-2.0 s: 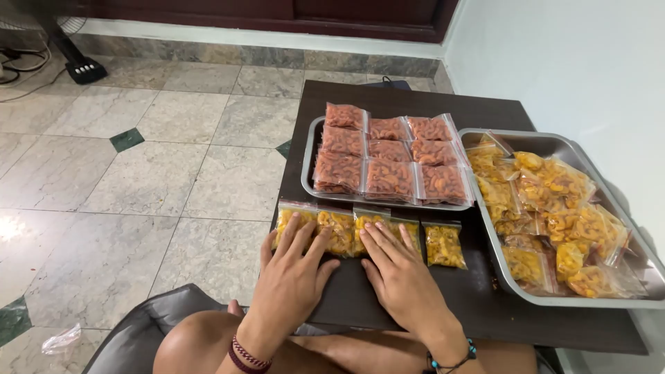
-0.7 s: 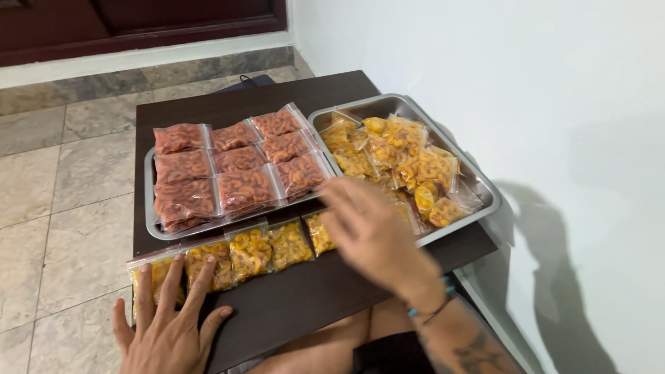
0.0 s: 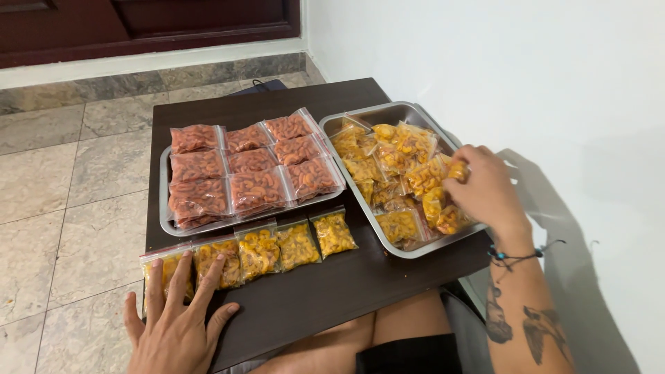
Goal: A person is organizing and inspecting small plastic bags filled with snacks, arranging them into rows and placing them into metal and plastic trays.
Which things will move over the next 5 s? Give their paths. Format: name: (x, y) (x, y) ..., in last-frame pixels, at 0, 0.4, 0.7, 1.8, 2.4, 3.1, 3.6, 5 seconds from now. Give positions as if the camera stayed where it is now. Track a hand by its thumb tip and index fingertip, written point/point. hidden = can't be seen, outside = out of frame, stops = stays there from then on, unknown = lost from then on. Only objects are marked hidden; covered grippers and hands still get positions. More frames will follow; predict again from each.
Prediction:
small zip bag of yellow snacks: (452, 170) (454, 167) (307, 256) (272, 297) (272, 302) (274, 304) (273, 312) (269, 308)
left hand: (238, 306)/(221, 257) (223, 296)/(199, 261) (257, 306)/(252, 280) (250, 289)/(253, 291) (249, 293)/(250, 293) (259, 299)/(255, 303) (256, 298)/(257, 302) (250, 298)/(254, 301)
right hand: (448, 181)/(447, 179) (457, 183)/(468, 174) (307, 286)/(327, 245) (274, 315)/(275, 275) (273, 315)/(273, 279) (273, 314)/(269, 287) (283, 294)/(273, 292) (274, 312)/(267, 288)

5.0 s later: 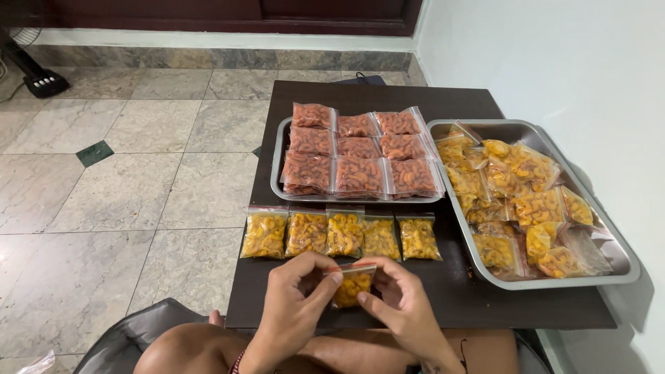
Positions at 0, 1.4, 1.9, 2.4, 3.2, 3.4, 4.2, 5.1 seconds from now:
small zip bag of yellow snacks: (353, 287) (352, 264) (389, 236) (378, 235) stops
left hand: (339, 272)/(341, 276) (352, 279)/(343, 239) (319, 262)/(308, 224) (273, 245)/(273, 227) (260, 243)/(257, 223) (267, 246)/(255, 222) (265, 228)/(255, 215) (190, 229)/(179, 214)
right hand: (356, 292)/(352, 268) (355, 291)/(368, 251) (390, 256)/(408, 232) (381, 240)/(396, 244) (397, 249)/(403, 233) (443, 232)/(448, 219) (577, 231)/(539, 214) (546, 216)/(510, 186)

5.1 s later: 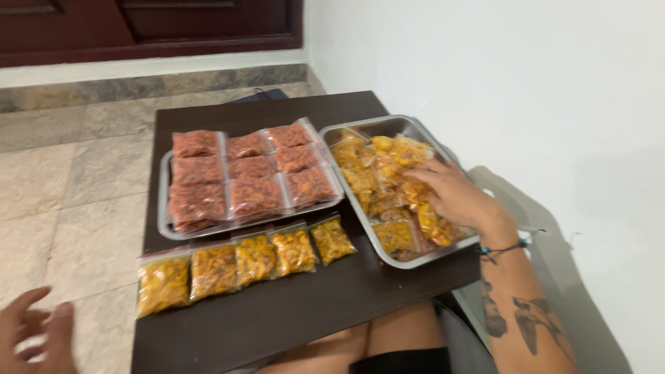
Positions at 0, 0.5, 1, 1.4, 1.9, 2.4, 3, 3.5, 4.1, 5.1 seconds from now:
small zip bag of yellow snacks: (418, 188) (436, 182) (433, 172) (403, 184) (328, 213) (284, 267) (279, 288) (278, 292) (276, 294) (281, 304)
left hand: (67, 302)/(47, 288) outside outside/(69, 363) outside/(72, 373) (110, 355)/(114, 326) (274, 274)/(268, 291) (268, 281)/(273, 266) (269, 284)/(262, 265) (266, 287)/(259, 269) (286, 301)/(274, 283)
right hand: (431, 195)/(399, 175) (442, 188)/(434, 179) (419, 151)/(420, 147) (413, 202)/(418, 171) (319, 232)/(316, 207) (285, 275)/(279, 259) (283, 281)/(287, 283) (285, 278)/(274, 274) (287, 278)/(279, 276) (283, 282)/(278, 284)

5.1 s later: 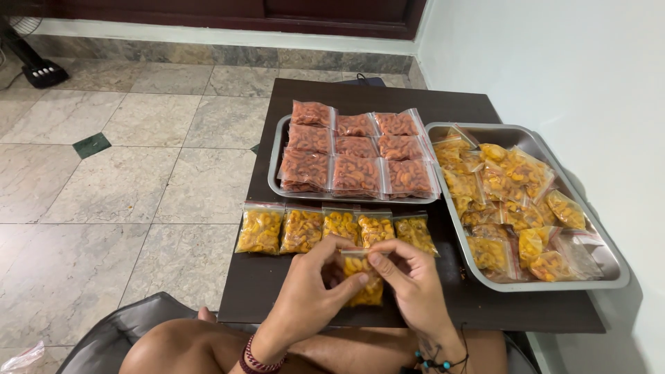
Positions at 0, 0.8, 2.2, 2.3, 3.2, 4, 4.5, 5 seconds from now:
small zip bag of yellow snacks: (363, 278) (354, 247) (363, 241) (361, 240) (363, 258) (364, 268) stops
left hand: (369, 276)/(361, 257) (349, 265)/(325, 281) (347, 258)/(333, 232) (350, 260)/(345, 237) (354, 264)/(352, 266) (353, 261)/(358, 251) (350, 257)/(349, 269) (357, 265)/(355, 260)
right hand: (369, 258)/(362, 259) (358, 273)/(351, 269) (374, 255)/(364, 242) (373, 257)/(361, 242) (365, 264)/(357, 240) (367, 265)/(355, 245) (371, 265)/(357, 249) (372, 261)/(360, 249)

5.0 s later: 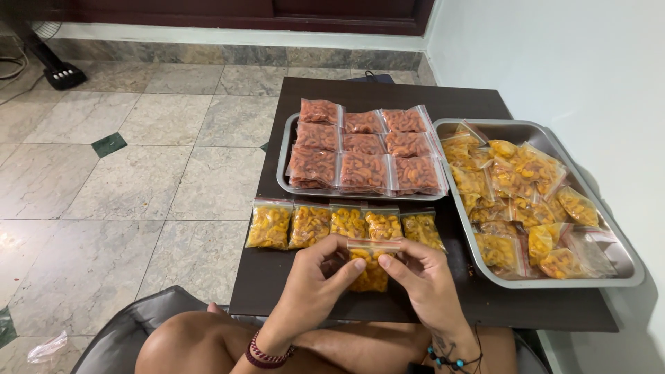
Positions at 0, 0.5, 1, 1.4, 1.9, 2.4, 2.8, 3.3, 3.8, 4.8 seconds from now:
small zip bag of yellow snacks: (371, 266) (375, 259) (376, 246) (388, 230) (453, 148) (374, 154) (362, 159) (352, 161) stops
left hand: (364, 260)/(362, 256) (369, 265)/(363, 242) (363, 263)/(356, 242) (351, 241)/(347, 201) (341, 151)/(339, 120) (318, 139)/(318, 93) (322, 144)/(326, 120) (287, 210)/(272, 196) (279, 231)/(267, 206) (274, 234)/(274, 198)
right hand: (379, 256)/(367, 245) (381, 260)/(380, 239) (373, 261)/(370, 221) (389, 257)/(383, 235) (416, 244)/(414, 232) stops

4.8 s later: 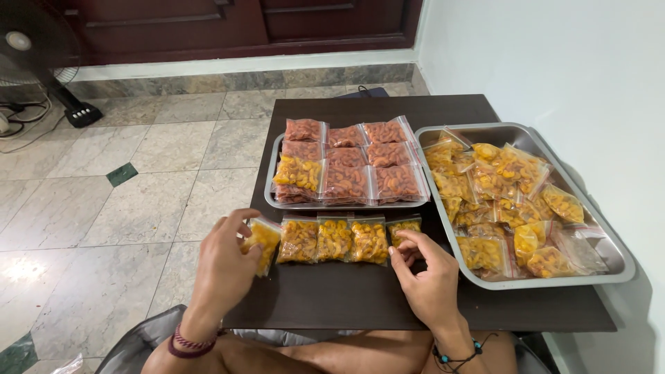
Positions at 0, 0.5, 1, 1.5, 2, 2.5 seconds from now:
small zip bag of yellow snacks: (262, 241) (277, 151) (307, 145) (306, 147) (314, 149) (312, 147)
left hand: (259, 248)/(259, 214) (266, 148)/(266, 124) (301, 132)/(317, 133) (307, 134)/(315, 137) (328, 164)/(323, 135) (326, 165)/(319, 135)

